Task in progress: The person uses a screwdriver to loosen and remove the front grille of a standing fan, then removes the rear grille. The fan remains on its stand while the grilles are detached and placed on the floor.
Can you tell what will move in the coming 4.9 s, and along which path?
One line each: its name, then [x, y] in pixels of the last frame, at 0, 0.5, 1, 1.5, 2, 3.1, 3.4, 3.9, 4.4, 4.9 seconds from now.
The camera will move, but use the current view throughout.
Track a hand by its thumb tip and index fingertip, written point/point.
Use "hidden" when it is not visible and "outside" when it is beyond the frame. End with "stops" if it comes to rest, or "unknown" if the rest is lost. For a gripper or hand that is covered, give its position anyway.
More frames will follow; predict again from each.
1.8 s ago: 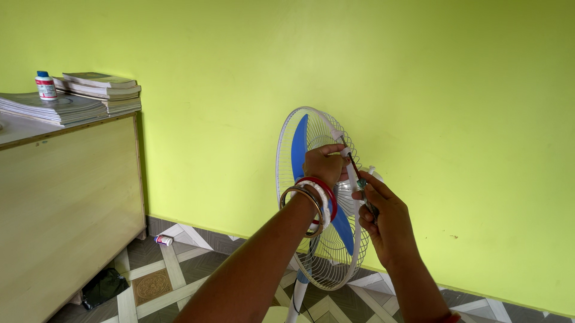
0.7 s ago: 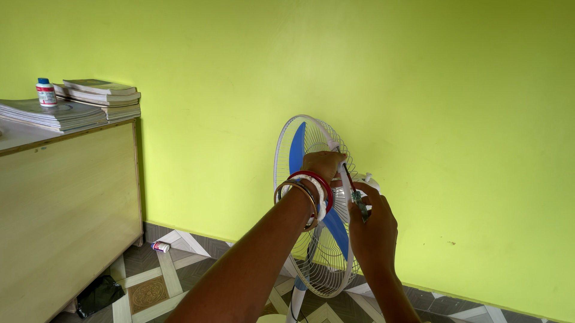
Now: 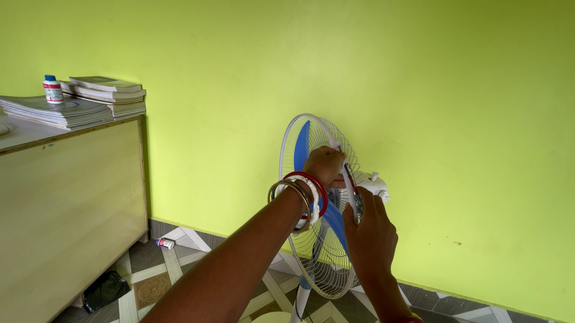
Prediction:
green-handled screwdriver: [358, 199] [361, 200] [370, 205] [407, 208] [407, 214] [429, 230] [444, 230] [400, 236] [364, 248] [363, 227]
white plastic grille ring: [349, 186] [352, 182] [360, 187] [394, 184] [394, 189] [385, 194] [395, 218] [359, 210] [333, 222] [334, 237]
left hand: [345, 152]/[344, 156] [327, 145]/[340, 135] [334, 151]/[345, 143] [333, 138]/[346, 126] [329, 144]/[340, 135] [339, 179]/[342, 172] [351, 204]/[354, 191] [309, 168]/[308, 168] [303, 175]/[326, 175] [304, 171]/[322, 169]
right hand: [349, 205]/[359, 189] [354, 204]/[363, 192] [365, 209]/[373, 198] [404, 207]/[408, 197] [402, 209]/[407, 204] [407, 218]/[419, 206] [420, 220]/[436, 202] [371, 232]/[375, 232] [340, 238]/[352, 219] [373, 245]/[374, 223]

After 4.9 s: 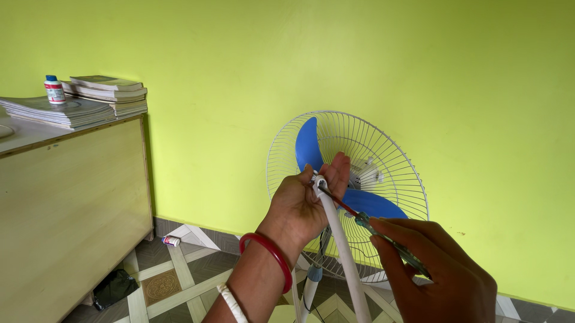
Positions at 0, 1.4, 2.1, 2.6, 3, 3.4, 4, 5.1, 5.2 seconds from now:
green-handled screwdriver: [368, 224] [359, 217] [361, 219] [362, 235] [374, 231] [368, 231] [369, 214] [384, 226] [384, 228]
white plastic grille ring: [339, 233] [344, 230] [348, 227] [349, 241] [352, 236] [349, 231] [353, 229] [356, 245] [359, 248]
left hand: [306, 168]/[325, 165] [317, 162]/[336, 158] [316, 159]/[328, 163] [314, 158]/[318, 169] [311, 164]/[320, 172] [319, 167]/[330, 172] [329, 155]/[336, 166] [329, 166]/[341, 181] [333, 169]/[344, 184]
right hand: [379, 242]/[379, 220] [363, 239]/[365, 224] [364, 241]/[367, 229] [371, 249]/[392, 230] [379, 257]/[395, 240] [365, 243]/[386, 229] [369, 236]/[374, 227] [397, 247]/[432, 241] [400, 244]/[432, 241]

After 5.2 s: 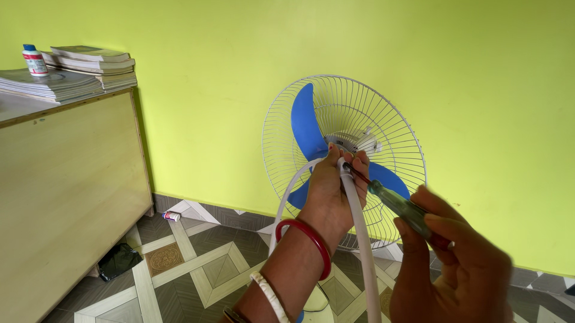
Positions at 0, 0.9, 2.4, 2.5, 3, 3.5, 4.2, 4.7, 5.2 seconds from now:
green-handled screwdriver: [388, 198] [370, 254] [378, 265] [378, 265] [388, 265] [388, 265] [382, 269] [380, 273] [371, 260]
white plastic grille ring: [358, 222] [345, 265] [355, 275] stops
left hand: [332, 142]/[344, 157] [324, 192]/[338, 201] [337, 199]/[348, 211] [337, 201]/[348, 212] [337, 196]/[348, 210] [338, 195]/[348, 212] [326, 198]/[354, 191] [326, 195]/[350, 191] [321, 197]/[343, 198]
right hand: [405, 215]/[440, 210] [387, 293]/[408, 281] [386, 302]/[406, 307] [384, 304]/[410, 308] [408, 296]/[428, 282] [432, 299]/[428, 276] [406, 319]/[421, 297] [410, 319]/[427, 300] [399, 308]/[413, 294]

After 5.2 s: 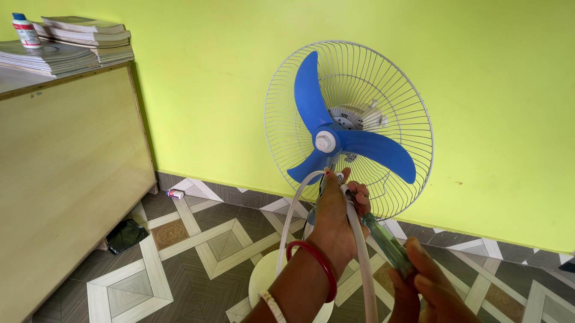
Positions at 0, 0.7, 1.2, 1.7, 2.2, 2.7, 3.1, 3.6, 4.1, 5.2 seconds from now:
green-handled screwdriver: [377, 232] [378, 237] [392, 205] [394, 199] [361, 188] [372, 159] [368, 168] [369, 167] [388, 165] [402, 163]
white plastic grille ring: [361, 247] [363, 247] [374, 232] [370, 232] [349, 228] [362, 216] [361, 209] [366, 204] [373, 210] [392, 186]
left hand: [326, 172]/[348, 173] [325, 167]/[347, 167] [342, 146]/[360, 161] [341, 147]/[363, 165] [324, 155]/[337, 166] [326, 144]/[339, 141] [322, 143]/[333, 141] [319, 135]/[333, 132] [334, 133]/[346, 129] [345, 135]/[355, 124]
right hand: [404, 279]/[420, 265] [396, 280]/[423, 272] [399, 233]/[432, 228] [416, 229]/[437, 223] [367, 202]/[385, 198] [389, 175]/[405, 166] [389, 194]/[397, 170] [386, 188]/[390, 173] [413, 184]/[413, 169] [407, 169]/[404, 154]

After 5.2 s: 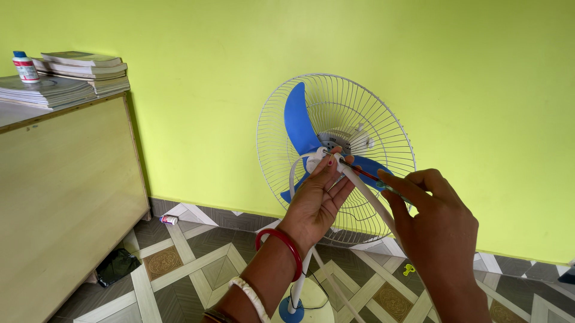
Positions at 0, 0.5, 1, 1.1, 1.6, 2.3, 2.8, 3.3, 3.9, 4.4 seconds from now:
green-handled screwdriver: [383, 186] [375, 185] [376, 185] [375, 187] [369, 187] [363, 182] [359, 180] [377, 188] [434, 138] [464, 158]
white plastic grille ring: [377, 206] [367, 196] [377, 215] [377, 215] [361, 200] [356, 220] [354, 218] [361, 205] [398, 195] [347, 246]
left hand: [330, 160]/[340, 149] [328, 157]/[341, 149] [330, 155]/[344, 149] [330, 157]/[343, 151] [329, 159]/[342, 152] [326, 159]/[338, 152] [328, 153]/[341, 145] [331, 146]/[338, 138] [395, 225]/[390, 205] [267, 230]/[271, 228]
right hand: [388, 191]/[384, 177] [376, 191]/[379, 175] [378, 187]/[384, 185] [378, 186]/[383, 186] [369, 185]/[373, 185] [365, 191]/[366, 181] [366, 198]/[362, 185] [362, 192]/[371, 170] [405, 143]/[417, 125] [449, 160]/[454, 152]

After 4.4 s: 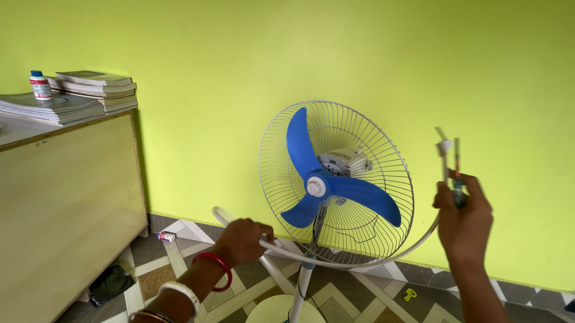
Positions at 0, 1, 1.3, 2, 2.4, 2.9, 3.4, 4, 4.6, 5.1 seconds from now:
green-handled screwdriver: [458, 183] [391, 203] [384, 194] [467, 200] [419, 205] [440, 202] [426, 217] [446, 220] [474, 296] outside
white plastic grille ring: [346, 266] [205, 150] [264, 128] [379, 192] [377, 231] [387, 230] [391, 234] [419, 240] outside outside
left hand: [268, 248]/[271, 246] [224, 111]/[249, 123] [236, 85]/[270, 101] [272, 209]/[273, 199] [345, 231]/[352, 236] [366, 254]/[376, 254] [376, 243]/[380, 237] [411, 254]/[419, 231] outside outside
right hand: [444, 184]/[449, 177] [379, 212]/[384, 205] [367, 196]/[370, 192] [444, 194]/[452, 195] [404, 213]/[404, 204] [421, 207]/[418, 201] [409, 225]/[406, 215] [426, 222]/[428, 204] [475, 317]/[483, 255] outside

